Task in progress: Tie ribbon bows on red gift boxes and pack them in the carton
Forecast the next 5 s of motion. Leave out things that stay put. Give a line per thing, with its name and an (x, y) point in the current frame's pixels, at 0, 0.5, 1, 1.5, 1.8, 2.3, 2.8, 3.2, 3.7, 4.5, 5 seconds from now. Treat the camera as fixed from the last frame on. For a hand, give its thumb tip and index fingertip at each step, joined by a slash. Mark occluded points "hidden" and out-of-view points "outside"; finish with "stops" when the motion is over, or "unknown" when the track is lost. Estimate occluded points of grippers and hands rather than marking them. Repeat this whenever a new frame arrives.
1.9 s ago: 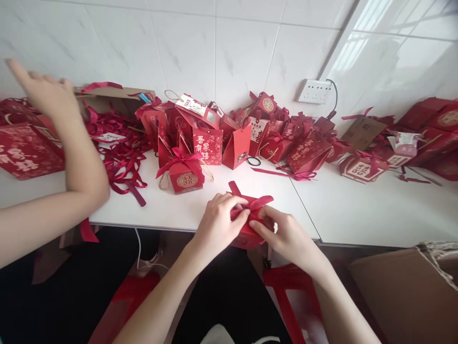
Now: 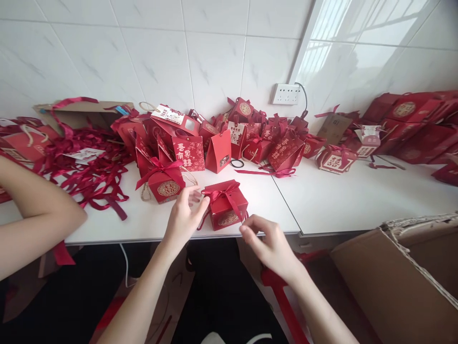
red gift box with ribbon bow and red cord handle: (226, 205) (225, 201) (230, 208) (228, 207) (231, 208) (230, 209) (230, 210) (235, 208) (278, 217) (371, 224) hidden
left hand: (208, 198)/(202, 188) (219, 210)/(222, 212) (225, 191)/(226, 195) (225, 197)/(226, 197) (229, 198)/(230, 198) (216, 189)/(206, 205) (211, 195)/(207, 210) (217, 201)/(216, 206) (299, 262)/(304, 270) (295, 227)/(299, 228) (407, 274)/(431, 249)
right hand: (243, 224)/(245, 234) (227, 214)/(221, 210) (233, 227)/(232, 232) (246, 211)/(247, 205) (246, 229)/(240, 226) (238, 181)/(253, 197) (246, 190)/(251, 202) (242, 226)/(252, 184) (278, 234)/(335, 214) (432, 231)/(375, 220) unknown

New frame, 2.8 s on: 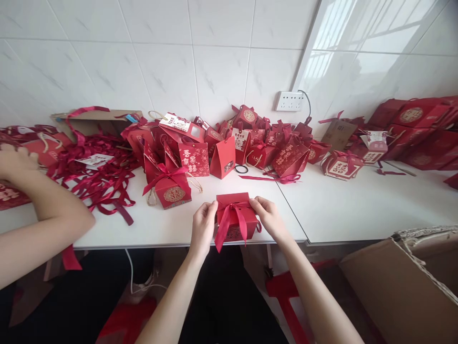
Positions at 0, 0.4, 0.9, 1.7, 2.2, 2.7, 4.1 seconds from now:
red gift box with ribbon bow and red cord handle: (235, 217) (241, 216) (286, 227) (382, 235) hidden outside outside
left hand: (217, 201)/(212, 216) (223, 208)/(222, 213) (309, 274)/(314, 282) (302, 236)/(305, 237) (424, 290)/(449, 263) (423, 296)/(438, 283) unknown
right hand: (251, 197)/(256, 209) (247, 233)/(258, 191) (285, 243)/(344, 225) (448, 245)/(386, 231) unknown

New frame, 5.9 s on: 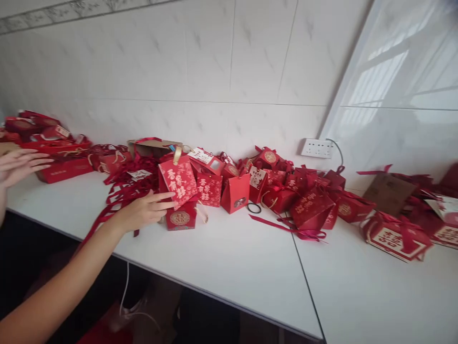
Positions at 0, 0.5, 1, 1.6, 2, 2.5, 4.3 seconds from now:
floral red gift box with gold ribbon handle: (178, 181) (201, 188) (262, 228) (271, 271) (274, 279) (274, 279) outside

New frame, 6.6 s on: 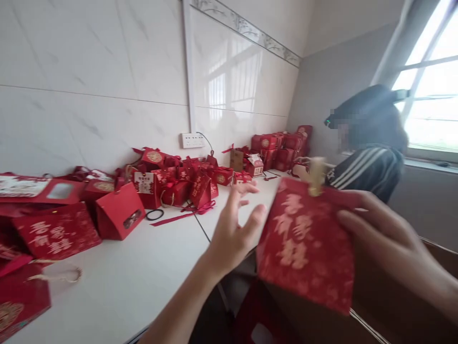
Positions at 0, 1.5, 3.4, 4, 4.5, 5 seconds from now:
floral red gift box with gold ribbon handle: (309, 244) (293, 317) hidden hidden hidden hidden
red gift box with ribbon bow and twine handle: (18, 306) (18, 306) (18, 306) (18, 306) (18, 306) (108, 292)
left hand: (263, 207)/(260, 195) (268, 244)/(286, 229) unknown
right hand: (329, 219)/(318, 207) (283, 242)/(307, 257) unknown

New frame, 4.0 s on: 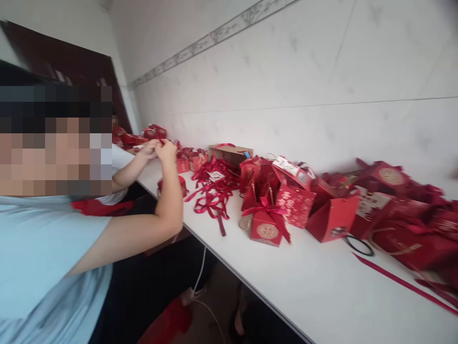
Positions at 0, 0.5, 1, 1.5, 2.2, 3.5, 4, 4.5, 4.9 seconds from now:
red gift box with ribbon bow and twine handle: (266, 225) (266, 225) (304, 261) (336, 288) (349, 301) (350, 313) (350, 317) (359, 316) (358, 317)

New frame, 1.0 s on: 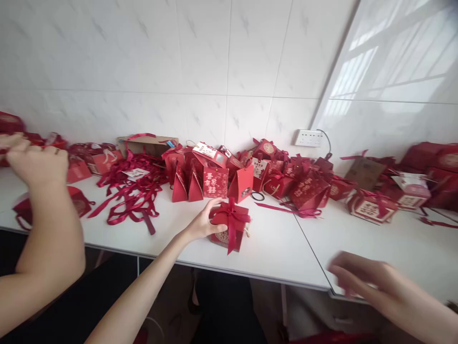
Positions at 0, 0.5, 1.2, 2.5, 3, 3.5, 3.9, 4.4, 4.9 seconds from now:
red gift box with ribbon bow and twine handle: (229, 226) (248, 233) (251, 236) (254, 243) (254, 246) (258, 242) (258, 243) (256, 244) (285, 262)
left hand: (227, 225)/(223, 199) (235, 214)/(237, 211) (240, 217)/(246, 215) (241, 217)/(240, 225) (239, 222)/(240, 229) (241, 223)/(241, 230) (241, 222)/(240, 231) (245, 218)/(241, 228) (312, 300)/(308, 317)
right hand: (329, 263)/(344, 281) (254, 244)/(255, 209) (248, 246)/(235, 235) (265, 220)/(275, 236) (267, 223)/(275, 240) (248, 259)/(244, 244) (256, 263)/(247, 265) (260, 264)/(270, 223) (294, 273)/(346, 247)

